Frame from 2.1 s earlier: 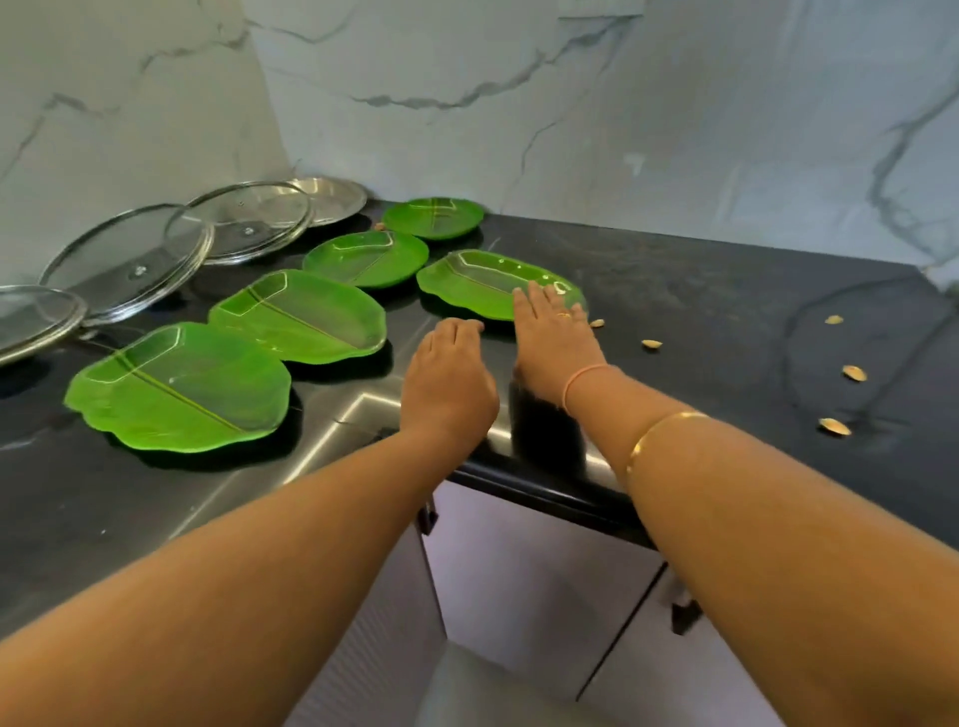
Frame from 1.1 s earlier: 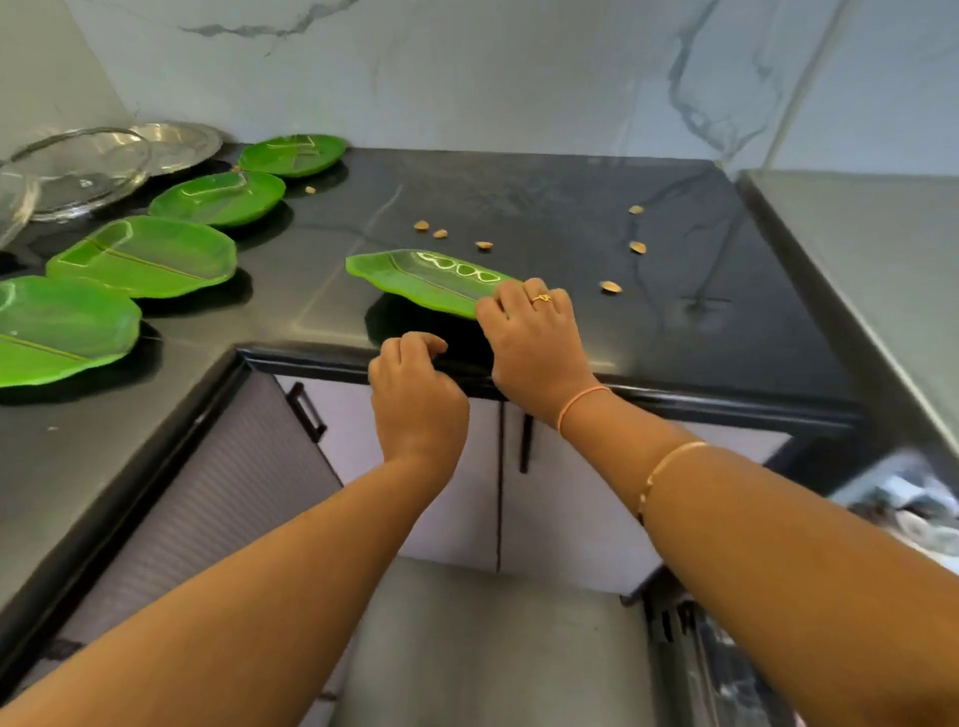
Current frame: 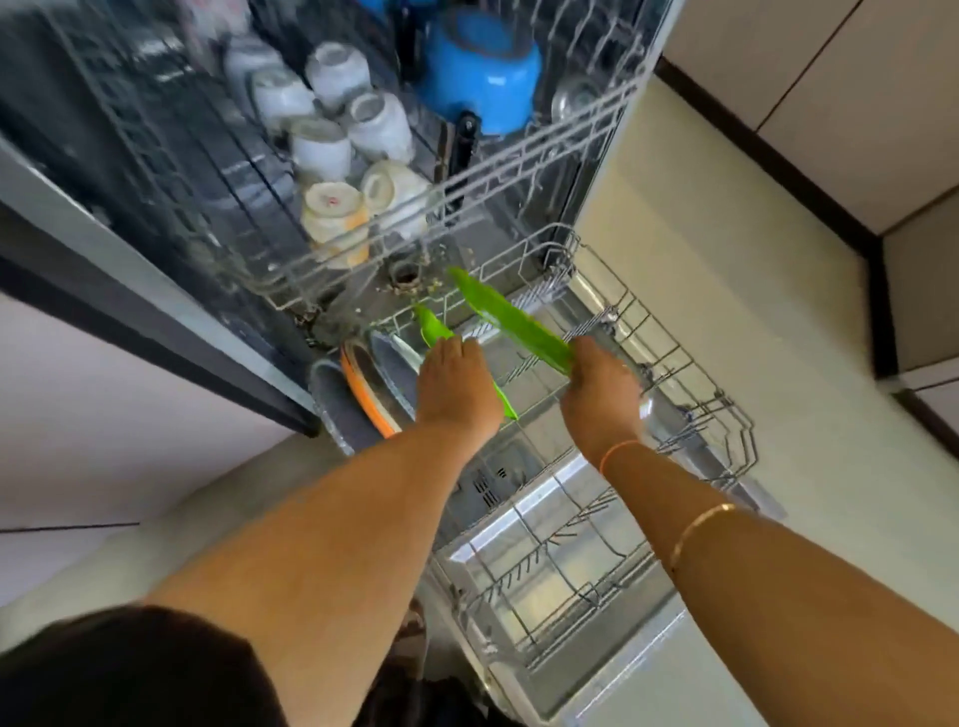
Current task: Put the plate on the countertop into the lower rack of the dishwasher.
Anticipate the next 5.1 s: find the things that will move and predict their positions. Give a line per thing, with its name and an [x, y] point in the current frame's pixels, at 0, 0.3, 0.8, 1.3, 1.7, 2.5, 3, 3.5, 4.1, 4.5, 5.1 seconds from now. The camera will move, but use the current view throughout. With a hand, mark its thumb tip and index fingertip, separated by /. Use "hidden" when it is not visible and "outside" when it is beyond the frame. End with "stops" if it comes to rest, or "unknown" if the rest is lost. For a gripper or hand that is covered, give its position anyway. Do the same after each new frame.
green leaf-shaped plate: [512, 321] [511, 299] [520, 315] [512, 320] [495, 343] [472, 325] [484, 330] stops
left hand: [477, 381]/[469, 344] [445, 360]/[444, 323] [439, 343]/[442, 297] [434, 349]/[437, 301] [440, 346]/[445, 302] [415, 362]/[413, 300] unknown
right hand: [589, 376]/[570, 362] [562, 342]/[550, 336] [550, 358]/[543, 352] [545, 371]/[537, 362] [532, 391]/[518, 377] [481, 378]/[478, 310] unknown

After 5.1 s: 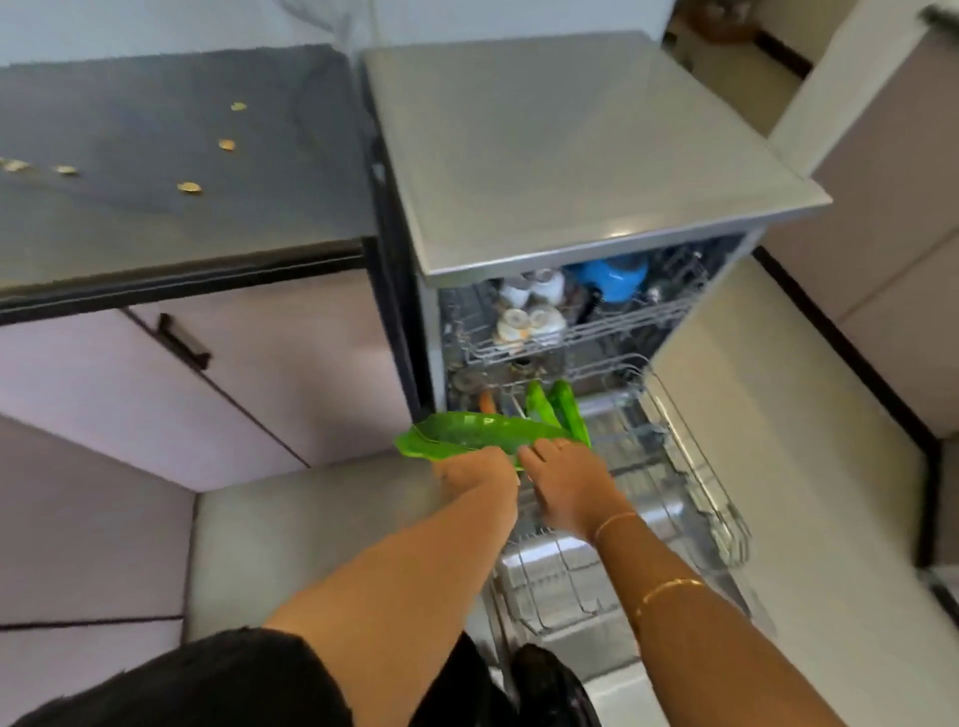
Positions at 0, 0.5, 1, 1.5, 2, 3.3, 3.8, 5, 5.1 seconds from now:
green leaf-shaped plate: [482, 436] [622, 404] [606, 401] [600, 403] [595, 418] [608, 414] stops
left hand: [485, 458]/[454, 465] [609, 394]/[594, 397] [580, 429]/[577, 409] [572, 424]/[568, 401] [570, 430]/[568, 405] [457, 429]/[433, 395] outside outside outside
right hand: [552, 522]/[535, 485] [662, 453]/[649, 437] [625, 442]/[618, 433] [614, 435]/[610, 422] [614, 450]/[619, 438] [502, 408]/[469, 368] [50, 290]/[1, 257] outside [69, 251]/[58, 251]

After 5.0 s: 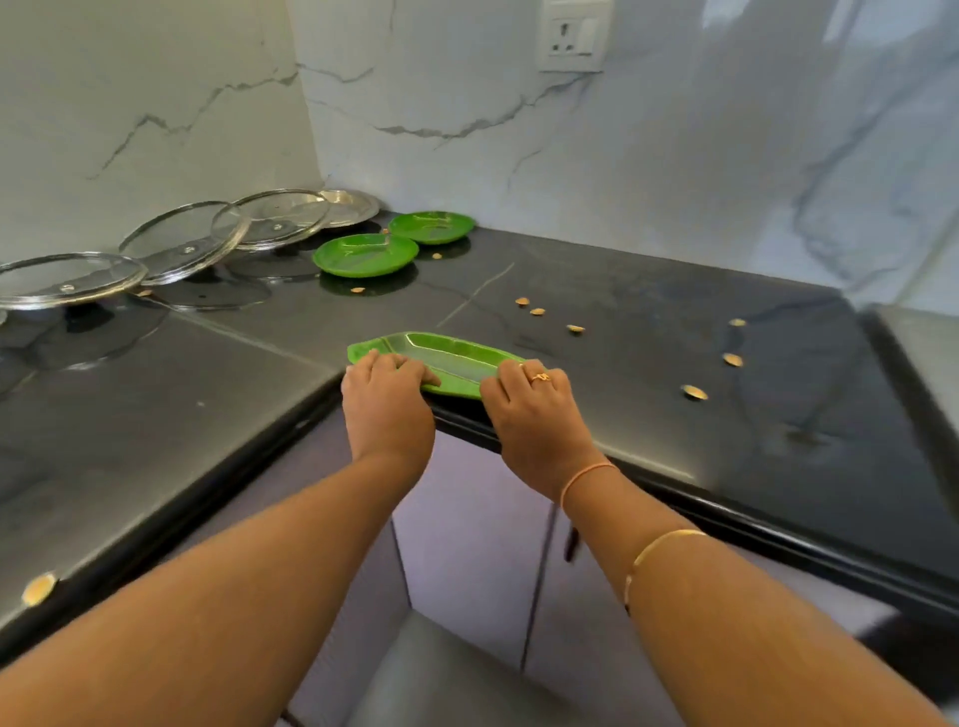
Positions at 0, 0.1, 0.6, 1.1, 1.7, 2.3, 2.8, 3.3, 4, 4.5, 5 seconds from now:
green leaf-shaped plate: [439, 364] [550, 396] outside outside outside outside outside outside outside stops
left hand: [405, 386]/[427, 377] [506, 408]/[525, 399] unknown
right hand: [515, 407]/[501, 397] [650, 452]/[620, 437] unknown

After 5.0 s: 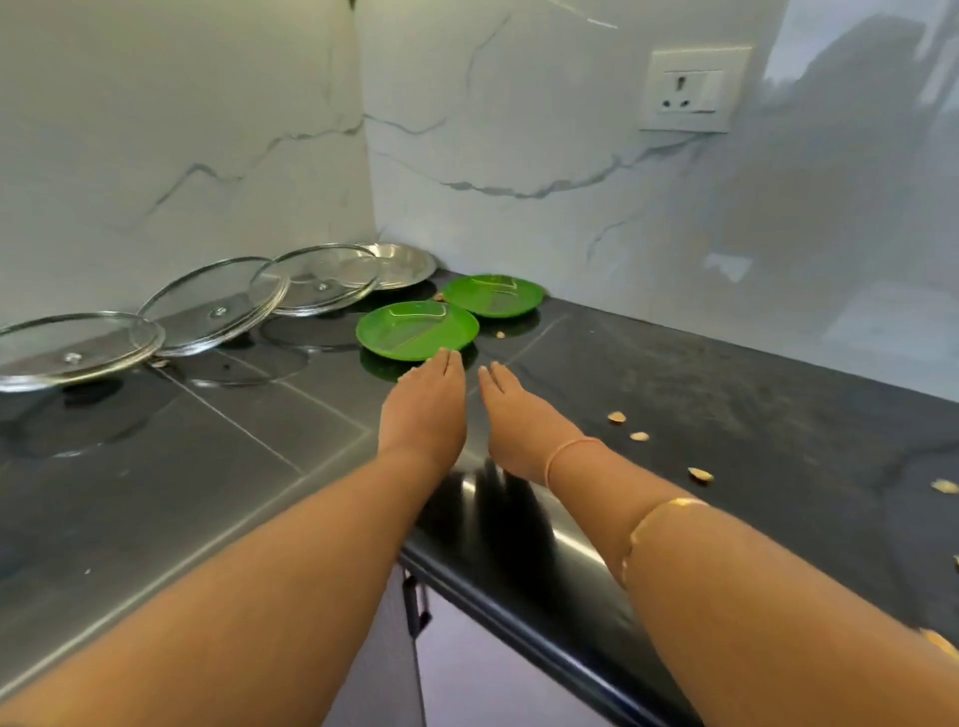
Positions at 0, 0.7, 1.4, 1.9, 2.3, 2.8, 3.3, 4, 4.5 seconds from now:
small round green plate: [417, 330] [413, 342] outside hidden hidden hidden hidden hidden hidden
left hand: [450, 380]/[450, 334] [431, 369]/[426, 363] outside unknown
right hand: [506, 421]/[482, 355] [465, 381]/[464, 327] outside unknown

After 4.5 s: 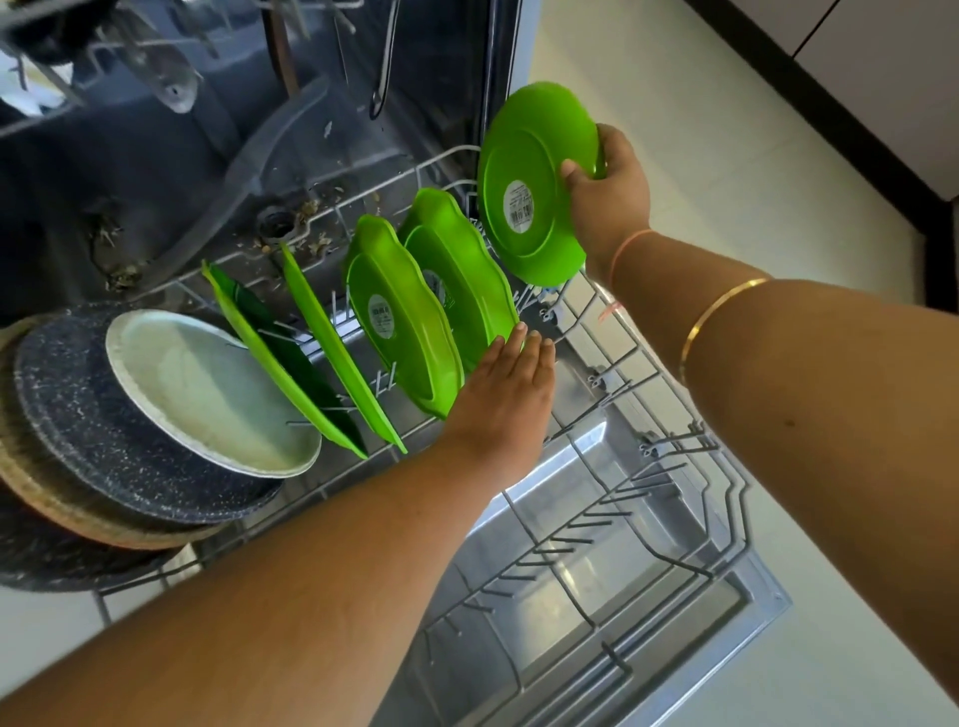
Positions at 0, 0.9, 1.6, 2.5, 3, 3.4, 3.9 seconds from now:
small round green plate: [539, 184] [530, 200] [529, 227] [518, 234] [509, 196] stops
left hand: [539, 388]/[550, 318] [533, 401]/[546, 330] [534, 405]/[542, 337] [503, 402]/[507, 333] [432, 391]/[420, 296] unknown
right hand: [567, 165]/[581, 129] [564, 186]/[580, 152] [572, 248]/[595, 223] [575, 233]/[588, 162] [519, 295]/[520, 213] outside unknown

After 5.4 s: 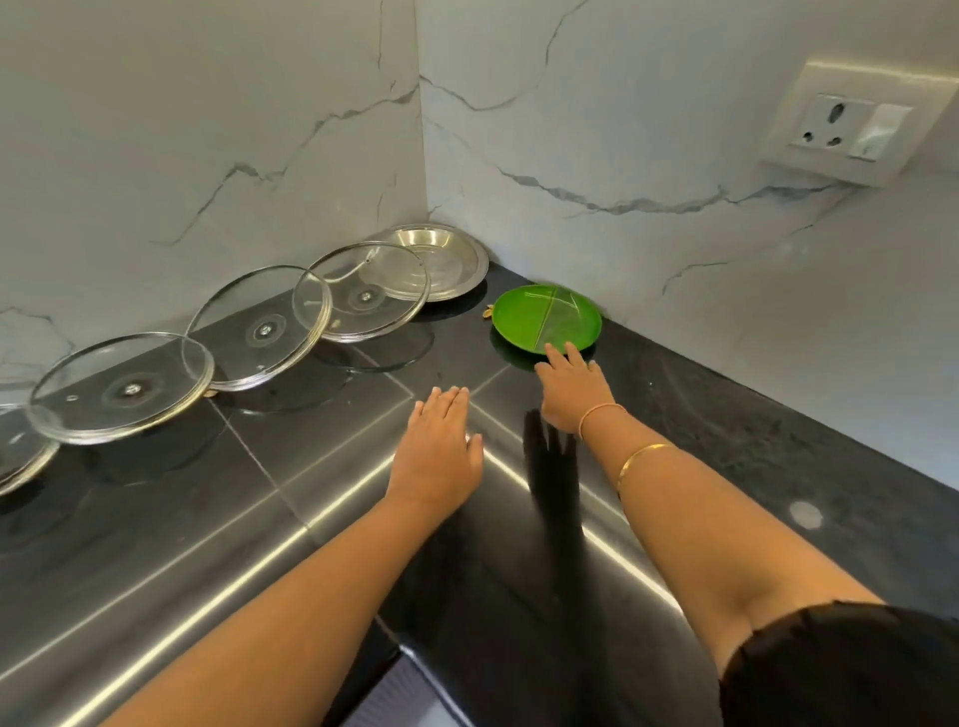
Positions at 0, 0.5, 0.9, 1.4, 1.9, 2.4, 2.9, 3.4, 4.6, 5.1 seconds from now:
small round green plate: [547, 319] [550, 333] [541, 370] outside hidden hidden hidden outside outside outside
left hand: [478, 425]/[462, 375] [489, 411]/[476, 367] [467, 459]/[457, 405] outside/[466, 644] outside unknown
right hand: [552, 394]/[540, 363] [556, 371]/[546, 362] [561, 442]/[546, 426] outside unknown

